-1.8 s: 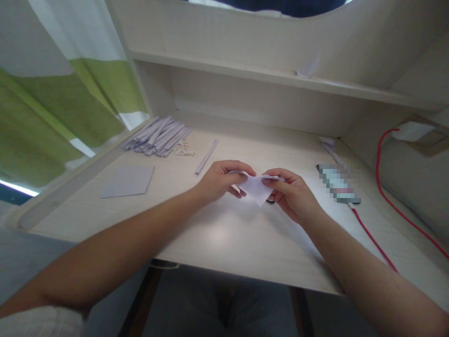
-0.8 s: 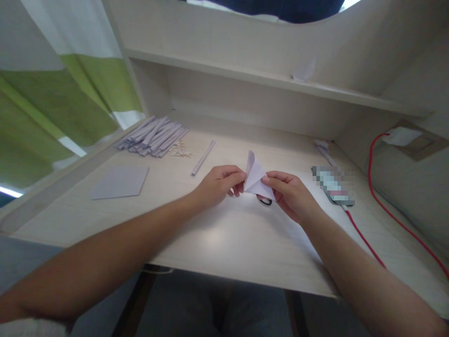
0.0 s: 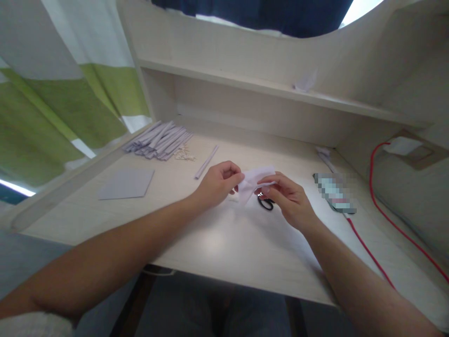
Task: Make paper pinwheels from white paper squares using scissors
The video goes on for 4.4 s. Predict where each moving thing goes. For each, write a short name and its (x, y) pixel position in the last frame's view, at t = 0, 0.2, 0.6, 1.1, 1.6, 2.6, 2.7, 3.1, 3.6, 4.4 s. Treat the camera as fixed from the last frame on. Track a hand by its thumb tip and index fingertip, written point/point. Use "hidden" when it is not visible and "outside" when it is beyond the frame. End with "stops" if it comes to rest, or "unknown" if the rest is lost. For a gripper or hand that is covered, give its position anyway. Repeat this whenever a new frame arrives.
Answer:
creased white paper square: (253, 182) (249, 180) (249, 187) (246, 191) (242, 187) (248, 187) (248, 188) (250, 191) (248, 194) (248, 190)
left hand: (247, 177)/(241, 179) (243, 169)/(237, 172) (250, 179)/(245, 181) (249, 181)/(246, 189) (242, 171)/(239, 180) (246, 173)/(243, 181) (248, 175)/(245, 184) (250, 178)/(250, 186) (248, 181)/(250, 189) (249, 177)/(250, 185)
right hand: (262, 189)/(259, 181) (260, 194)/(254, 191) (257, 194)/(256, 197) (257, 201)/(249, 202) (256, 205)/(247, 202) (261, 192)/(259, 191) (259, 195)/(258, 192) (263, 191)/(263, 195) (259, 197)/(256, 194) (256, 203)/(251, 200)

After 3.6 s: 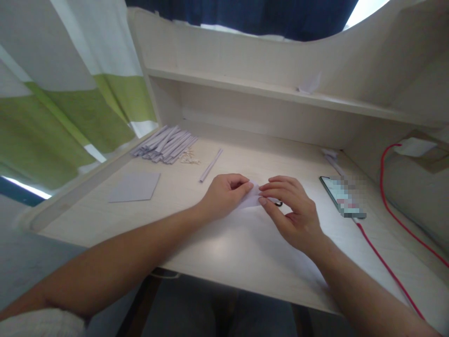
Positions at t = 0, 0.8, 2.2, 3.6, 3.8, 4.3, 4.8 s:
creased white paper square: (252, 198) (252, 193) (256, 200) (261, 205) (261, 205) (257, 201) (255, 196)
left hand: (253, 184)/(254, 192) (253, 180)/(254, 189) (259, 191)/(261, 197) (260, 196)/(264, 202) (260, 196)/(263, 202) (256, 192)/(258, 197) (251, 186)/(254, 188)

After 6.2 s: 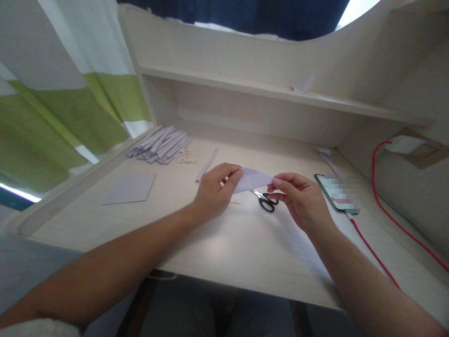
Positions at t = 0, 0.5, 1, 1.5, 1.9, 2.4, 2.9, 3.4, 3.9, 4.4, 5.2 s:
creased white paper square: (249, 180) (256, 191) (255, 176) (250, 168) (250, 167) (247, 164) (247, 164) (250, 168) (255, 173) (258, 182) (260, 190)
left hand: (239, 173)/(243, 174) (245, 190)/(247, 195) (243, 181)/(239, 189) (241, 175)/(238, 182) (240, 173)/(237, 180) (239, 170)/(236, 178) (239, 170)/(236, 179) (241, 173)/(238, 182) (245, 178)/(241, 187) (247, 184)/(243, 191) (249, 193)/(245, 198)
right hand: (272, 181)/(274, 180) (280, 176)/(281, 176) (253, 198)/(255, 206) (255, 194)/(258, 204) (257, 191)/(259, 201) (258, 191)/(259, 199) (259, 191)/(257, 202) (260, 191)/(257, 200) (261, 191)/(260, 201) (262, 189)/(261, 198) (270, 183)/(267, 186)

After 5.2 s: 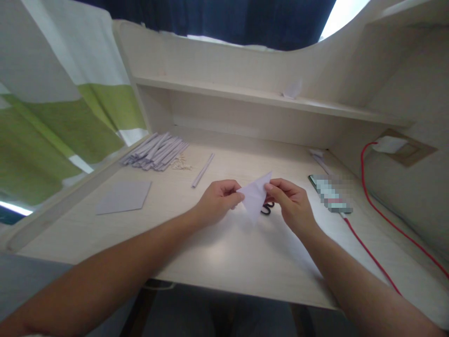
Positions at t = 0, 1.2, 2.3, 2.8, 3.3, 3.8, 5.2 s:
creased white paper square: (255, 194) (253, 200) (249, 190) (249, 187) (253, 193) (249, 201) (255, 193)
left hand: (244, 197)/(240, 202) (241, 199)/(239, 204) (239, 185)/(238, 190) (244, 197)/(244, 196) (242, 194)/(239, 199) (242, 195)/(247, 192) (249, 196)/(248, 196)
right hand: (263, 186)/(261, 189) (272, 183)/(272, 185) (274, 178)/(273, 182) (275, 174)/(266, 180) (253, 194)/(253, 191) (258, 197)/(254, 192) (256, 192)/(257, 196)

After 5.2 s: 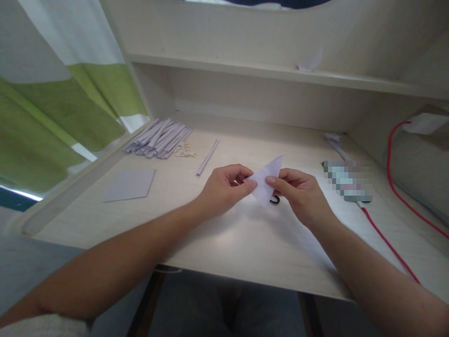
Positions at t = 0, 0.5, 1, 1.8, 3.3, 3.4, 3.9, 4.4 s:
left hand: (257, 184)/(256, 184) (257, 179)/(256, 182) (256, 178)/(252, 176) (262, 185)/(254, 173) (258, 180)/(251, 189) (258, 180)/(250, 189) (255, 184)/(249, 192) (255, 181)/(247, 191)
right hand: (266, 179)/(266, 183) (269, 177)/(266, 181) (266, 177)/(262, 183) (269, 178)/(262, 184) (260, 188)/(259, 195) (259, 190)/(260, 195) (264, 179)/(262, 190) (281, 166)/(279, 182)

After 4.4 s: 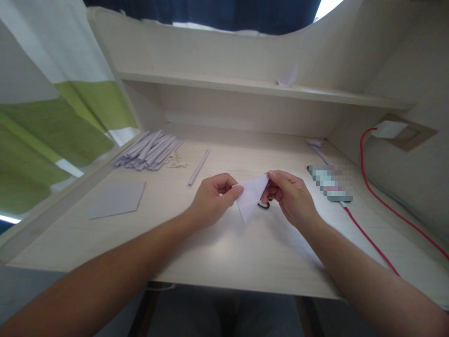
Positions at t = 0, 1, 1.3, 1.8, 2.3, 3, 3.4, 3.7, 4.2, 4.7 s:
creased white paper square: (251, 194) (241, 173) (240, 171) (239, 170) (247, 180) (247, 179) (244, 188) (246, 189) (249, 198) (251, 189)
left hand: (243, 188)/(237, 198) (232, 171)/(226, 183) (230, 169)/(227, 182) (230, 169)/(225, 181) (239, 179)/(233, 193) (250, 192)/(239, 195) (240, 184)/(234, 183) (241, 190)/(240, 182) (239, 194)/(240, 196) (241, 194)/(243, 189)
right hand: (267, 173)/(266, 188) (244, 201)/(247, 208) (244, 199)/(248, 208) (245, 198)/(250, 207) (242, 207)/(258, 182) (245, 201)/(254, 197) (257, 198)/(256, 204) (252, 193)/(255, 195) (248, 198)/(250, 198) (252, 191)/(254, 192)

